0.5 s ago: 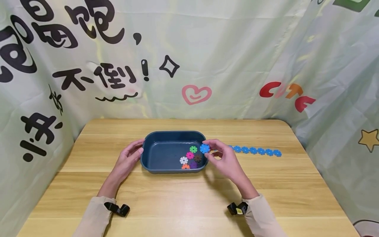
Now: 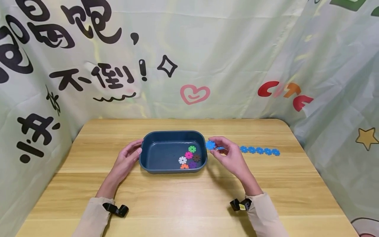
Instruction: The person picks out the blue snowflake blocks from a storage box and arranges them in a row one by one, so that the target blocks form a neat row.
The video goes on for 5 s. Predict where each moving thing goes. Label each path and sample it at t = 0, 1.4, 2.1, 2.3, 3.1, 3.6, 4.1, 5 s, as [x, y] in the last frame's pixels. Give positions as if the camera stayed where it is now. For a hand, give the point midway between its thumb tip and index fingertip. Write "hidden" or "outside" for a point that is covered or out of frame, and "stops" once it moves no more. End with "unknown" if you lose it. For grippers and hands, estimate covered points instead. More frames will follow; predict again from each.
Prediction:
blue snowflake block: [211, 145] [235, 138] [248, 137] [251, 137] [265, 139] [274, 142] [281, 145] [288, 151]
right hand: [213, 145] [238, 138] [251, 137] [255, 137] [269, 139] [278, 142] [285, 145] [292, 152]

